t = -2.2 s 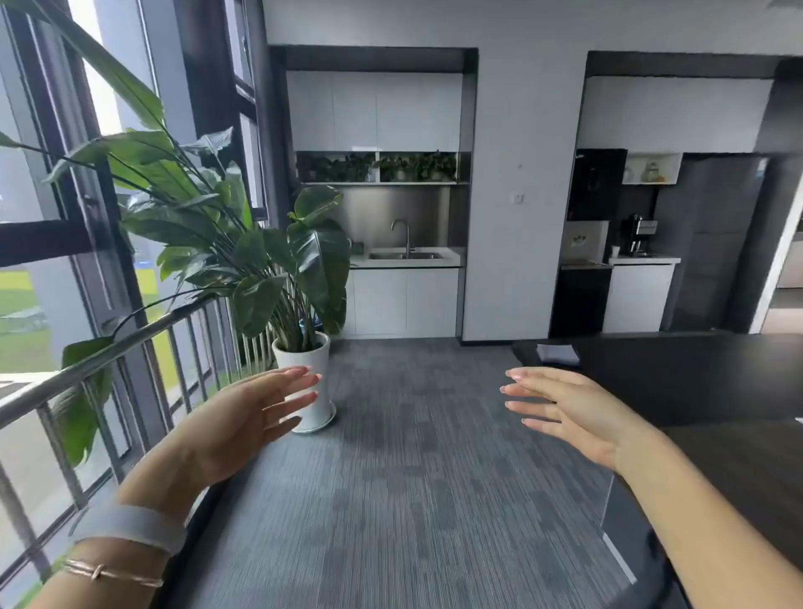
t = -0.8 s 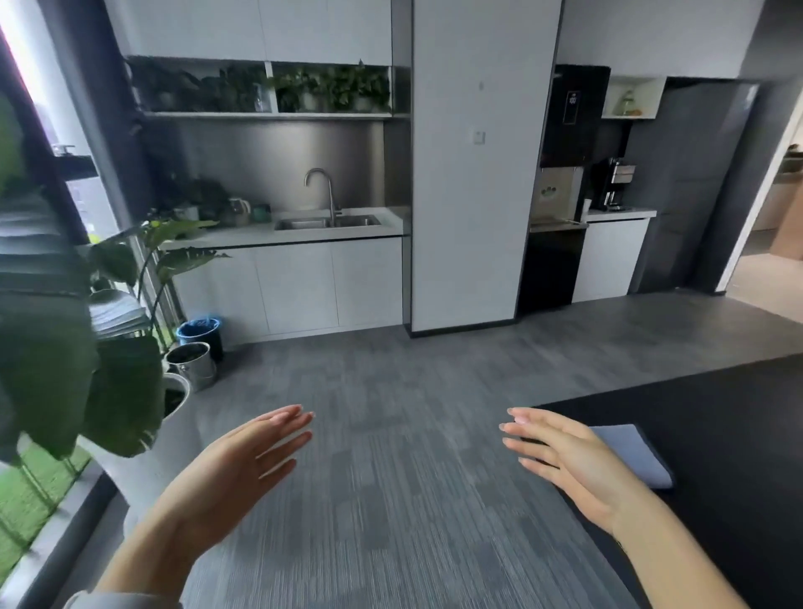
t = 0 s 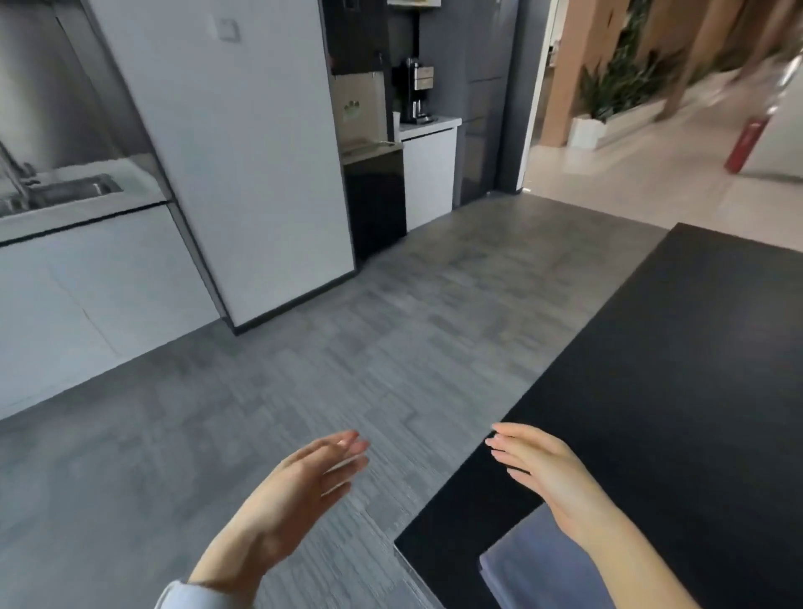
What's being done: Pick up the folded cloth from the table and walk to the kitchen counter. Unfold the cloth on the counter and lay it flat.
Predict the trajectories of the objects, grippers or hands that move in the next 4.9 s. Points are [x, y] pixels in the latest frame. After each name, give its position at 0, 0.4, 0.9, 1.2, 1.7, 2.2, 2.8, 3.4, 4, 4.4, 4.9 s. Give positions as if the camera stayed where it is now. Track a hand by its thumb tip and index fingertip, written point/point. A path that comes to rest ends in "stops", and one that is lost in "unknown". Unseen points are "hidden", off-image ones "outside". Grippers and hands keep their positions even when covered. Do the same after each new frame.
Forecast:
grey and green cloth: [546, 568] [546, 568] [548, 588] [489, 492] [209, 387] outside outside outside outside outside outside
left hand: [348, 443]/[365, 435] [501, 509]/[506, 497] [526, 538]/[517, 544] [466, 473]/[466, 484] [172, 385]/[194, 384] outside outside outside outside outside outside
right hand: [495, 440]/[486, 426] [590, 532]/[603, 524] [579, 575]/[583, 591] [519, 467]/[523, 463] [222, 355]/[228, 349] outside outside outside outside outside outside

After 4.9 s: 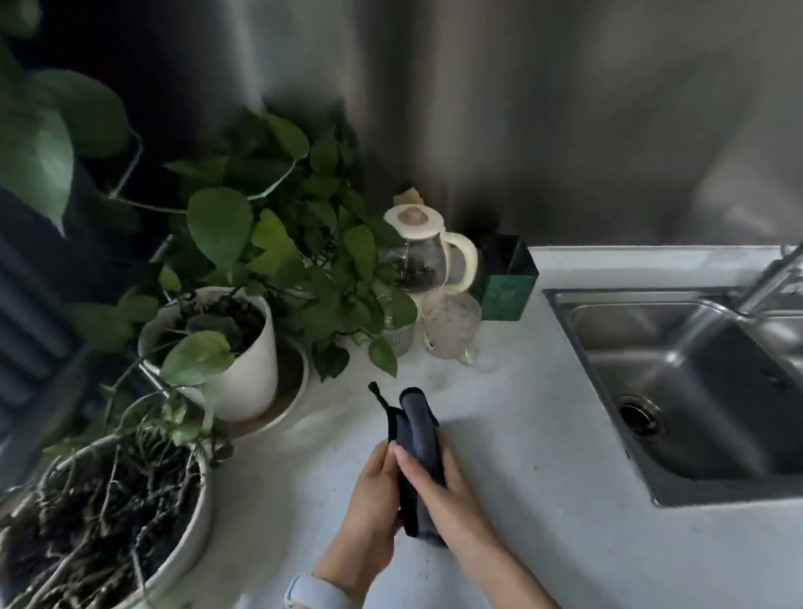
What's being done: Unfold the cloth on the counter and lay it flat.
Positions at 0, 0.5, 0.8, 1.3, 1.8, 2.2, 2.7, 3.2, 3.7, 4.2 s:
grey and green cloth: [418, 458] [424, 468] [405, 478] [404, 473] [432, 461] [440, 458] [451, 425] [463, 463] [456, 478] [448, 452]
left hand: [402, 447]/[427, 442] [348, 437]/[362, 435] [327, 465]/[328, 462] [310, 447]/[308, 446] [308, 438]/[294, 427] [315, 409]/[301, 405] [328, 369]/[326, 374] [303, 493]/[310, 504] [292, 484]/[289, 478] [331, 394]/[322, 392]
right hand: [390, 449]/[410, 416] [484, 460]/[477, 453] [443, 476]/[475, 445] [487, 430]/[485, 425] [553, 428]/[558, 409] [539, 408]/[545, 401] [555, 371]/[553, 374] [609, 468]/[602, 479] [588, 471]/[590, 463] [549, 380]/[555, 387]

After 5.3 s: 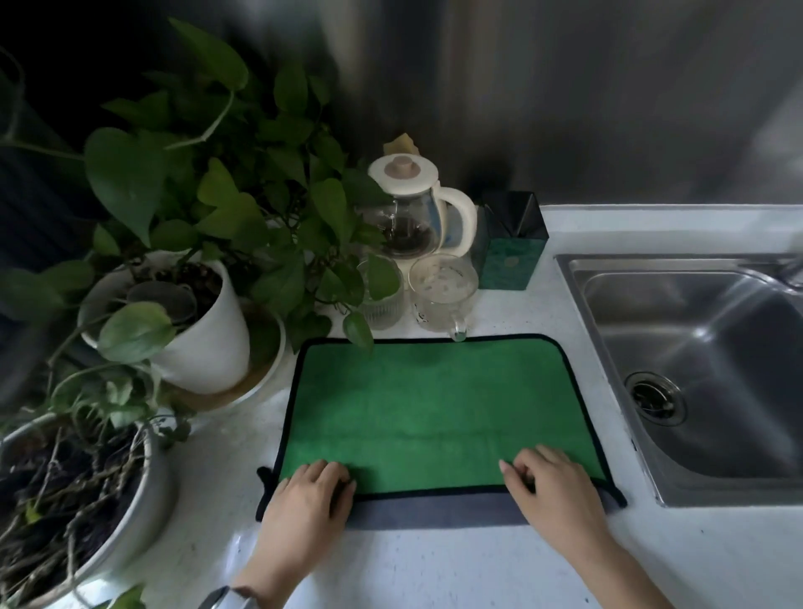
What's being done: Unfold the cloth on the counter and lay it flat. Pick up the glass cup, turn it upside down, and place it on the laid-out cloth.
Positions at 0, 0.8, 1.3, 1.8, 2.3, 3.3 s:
grey and green cloth: [437, 431] [435, 442] [437, 475] [437, 468] stops
clear glass cup with handle: [443, 293] [443, 293] [443, 293] [443, 293] [441, 288] [443, 379]
left hand: [353, 488]/[345, 496] [352, 484]/[332, 449] [421, 424]/[408, 378] [394, 366]/[355, 335] [430, 325]/[403, 297] [426, 372]/[464, 430]
right hand: [498, 464]/[524, 487] [529, 496]/[559, 443] [443, 429]/[453, 398] [487, 358]/[519, 325] [471, 309]/[464, 275] [425, 412]/[456, 336]

